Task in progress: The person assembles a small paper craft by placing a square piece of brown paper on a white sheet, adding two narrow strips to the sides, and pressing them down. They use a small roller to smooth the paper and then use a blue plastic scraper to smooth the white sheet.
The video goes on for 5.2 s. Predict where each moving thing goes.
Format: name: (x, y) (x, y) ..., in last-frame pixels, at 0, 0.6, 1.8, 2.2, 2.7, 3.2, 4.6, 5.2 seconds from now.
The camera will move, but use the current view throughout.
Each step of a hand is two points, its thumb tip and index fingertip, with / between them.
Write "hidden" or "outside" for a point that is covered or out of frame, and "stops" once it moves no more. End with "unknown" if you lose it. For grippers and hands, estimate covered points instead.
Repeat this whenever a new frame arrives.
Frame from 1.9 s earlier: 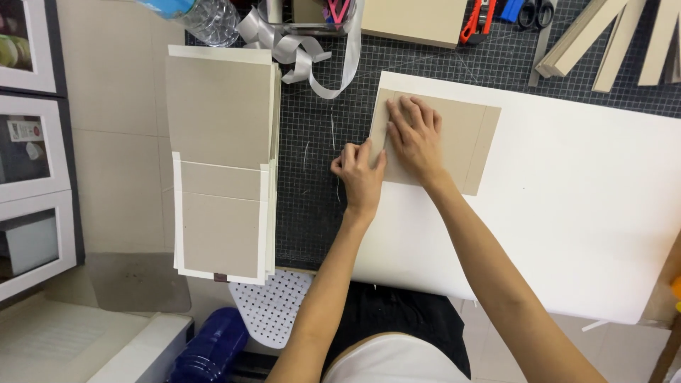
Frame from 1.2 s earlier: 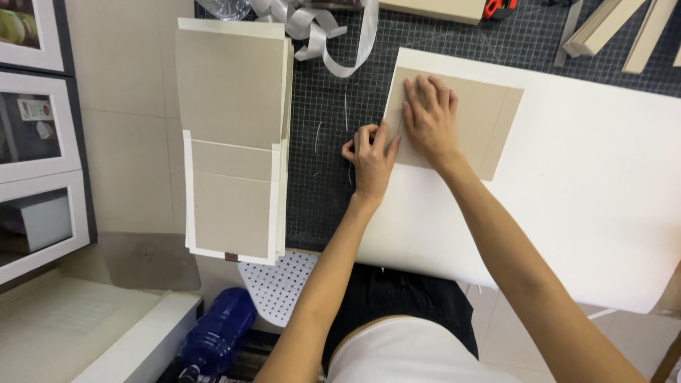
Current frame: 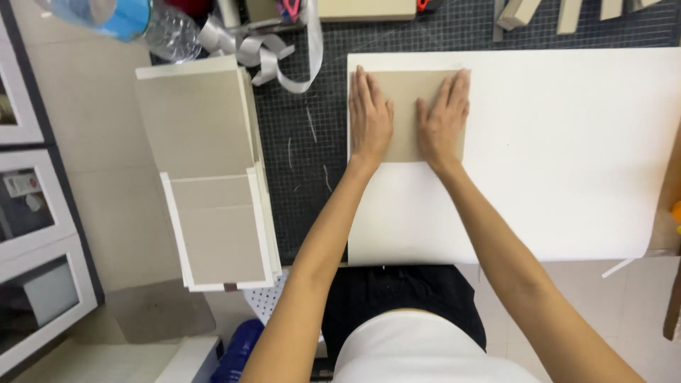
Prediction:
large white paper sheet: (508, 155) (508, 155) (508, 155) (508, 155) (508, 155) (508, 155) (494, 203) (562, 313)
brown cardboard square: (410, 116) (410, 116) (410, 116) (410, 116) (410, 116) (410, 116) (402, 153) hidden
green cloth: hidden hidden outside (581, 43) (560, 124) outside hidden hidden
blue plastic scraper: outside outside outside outside outside outside (343, 180) outside
left hand: (388, 100)/(370, 74) (391, 98)/(381, 73) (406, 107)/(406, 80) (405, 111)/(405, 87) (404, 109)/(404, 89) (392, 106)/(389, 111) (359, 245)/(348, 263) (442, 321)/(444, 290)
right hand: (421, 97)/(451, 73) (416, 100)/(438, 75) outside (477, 95)/(473, 97) (544, 149)/(536, 139) unknown

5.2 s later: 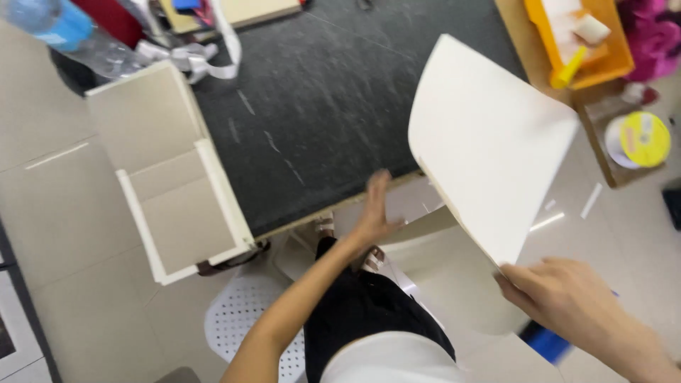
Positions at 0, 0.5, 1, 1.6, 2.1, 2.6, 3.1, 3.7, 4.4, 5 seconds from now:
large white paper sheet: (495, 160) (536, 272) (464, 194) (366, 150) (375, 154) (385, 164) (388, 176) (382, 148) (372, 139) (368, 139)
blue plastic scraper: (546, 342) hidden hidden (478, 30) (512, 145) (556, 131) (568, 133) (527, 69) (491, 2) outside
left hand: (407, 214)/(392, 178) (521, 289)/(534, 301) (442, 148)/(432, 156) (378, 94)/(364, 70) (365, 155)/(347, 140) (297, 232)/(294, 235) (284, 232)/(285, 240) (417, 103)/(409, 85) (461, 47)/(446, 25) (467, 40)/(457, 19)

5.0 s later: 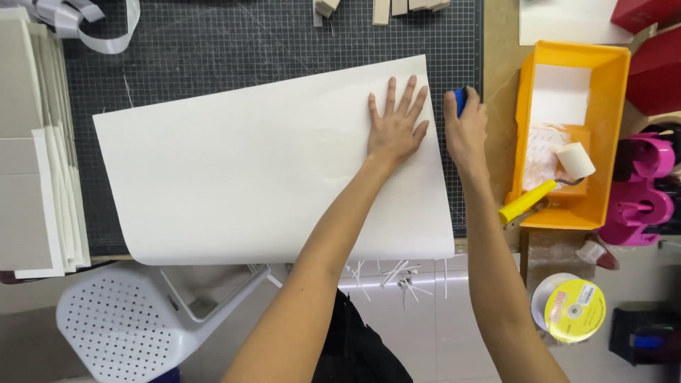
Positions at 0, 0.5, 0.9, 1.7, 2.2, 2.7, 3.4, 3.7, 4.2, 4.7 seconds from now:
blue plastic scraper: (460, 101) (401, 82) (338, 106) (318, 83) (352, 72) (312, 75) (384, 134) (432, 141) (415, 83) (392, 129)
left hand: (428, 121)/(427, 89) (313, 140)/(312, 111) (294, 139)/(294, 109) (313, 143)/(301, 112) (309, 142)/(294, 112) (287, 113)/(286, 88) (322, 126)/(330, 101) (347, 122)/(336, 93) (365, 117)/(344, 82) (360, 115)/(341, 84)
right hand: (451, 95)/(467, 92) (402, 100)/(401, 75) (349, 122)/(339, 104) (332, 91)/(334, 64) (361, 79)/(362, 62) (319, 88)/(308, 64) (385, 142)/(392, 123) (431, 142)/(442, 119) (412, 87)/(408, 79) (406, 111)/(391, 101)

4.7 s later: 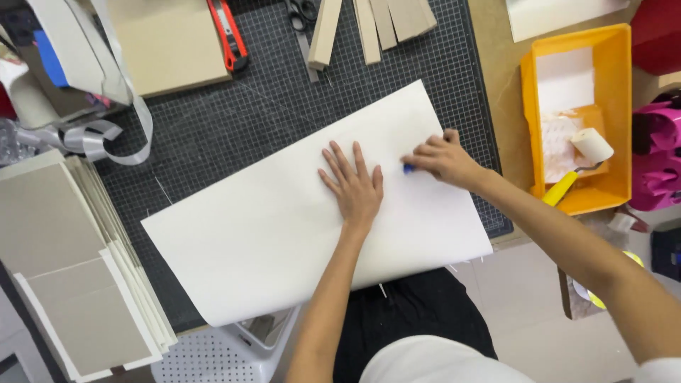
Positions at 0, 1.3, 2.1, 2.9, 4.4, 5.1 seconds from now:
blue plastic scraper: (410, 167) (443, 105) (457, 130) (463, 179) (389, 102) (311, 152)
left hand: (378, 165)/(355, 144) (443, 159)/(424, 106) (446, 165)/(421, 103) (432, 152)/(411, 107) (384, 110)/(393, 82) (307, 156)/(310, 131)
right hand: (419, 147)/(403, 143) (440, 107)/(453, 81) (452, 133)/(461, 110) (459, 179)/(462, 158) (406, 159)/(411, 145) (406, 161)/(407, 149)

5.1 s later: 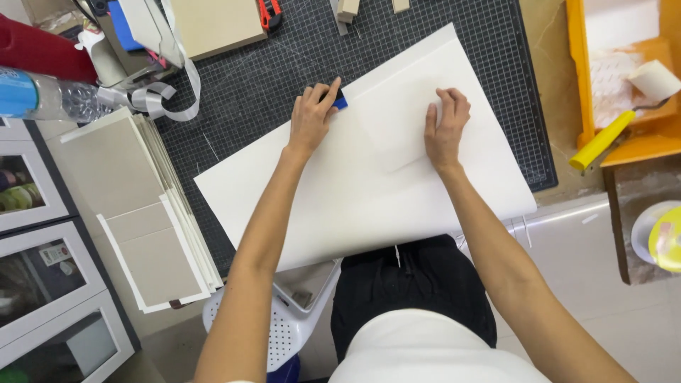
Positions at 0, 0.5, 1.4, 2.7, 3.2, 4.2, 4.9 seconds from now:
blue plastic scraper: (338, 100) (454, 108) (475, 109) (490, 113) (456, 149) (376, 184) (358, 141)
left hand: (335, 105)/(337, 77) (390, 142)/(393, 122) (395, 138)/(390, 105) (394, 138)/(389, 107) (393, 139)/(387, 107) (338, 143)/(335, 119) (324, 159)/(316, 132)
right hand: (435, 102)/(435, 88) (454, 113)/(471, 91) (474, 109)/(478, 91) (480, 123)/(507, 105) (452, 147)/(483, 147) (371, 194)/(377, 184) (354, 149)/(362, 135)

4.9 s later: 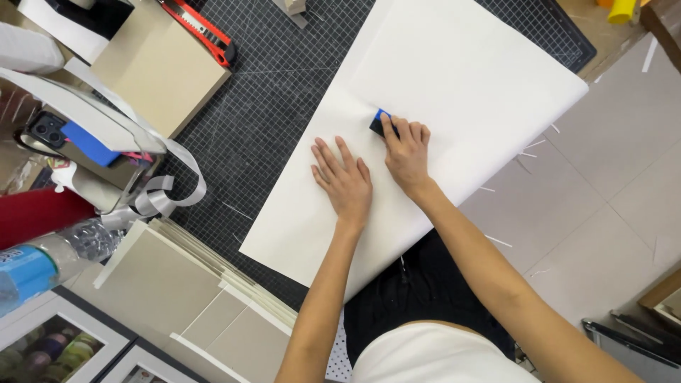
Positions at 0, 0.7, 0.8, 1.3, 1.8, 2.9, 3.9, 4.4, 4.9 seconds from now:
blue plastic scraper: (382, 122) (424, 114) (400, 112) (359, 95) (363, 56) (411, 100) outside (388, 106) (507, 10)
left hand: (360, 159)/(340, 137) (364, 141)/(348, 121) (367, 133)/(351, 115) (368, 129)/(348, 115) (376, 125)/(355, 108) (385, 111)/(358, 100) (372, 123)/(350, 109) (376, 127)/(356, 111) (423, 114)/(407, 85)
right hand: (382, 133)/(383, 114) (420, 112)/(417, 103) (395, 108)/(395, 103) (360, 92)/(355, 83) (370, 71)/(367, 54) (410, 90)/(405, 78) outside (391, 98)/(398, 79) (493, 17)/outside

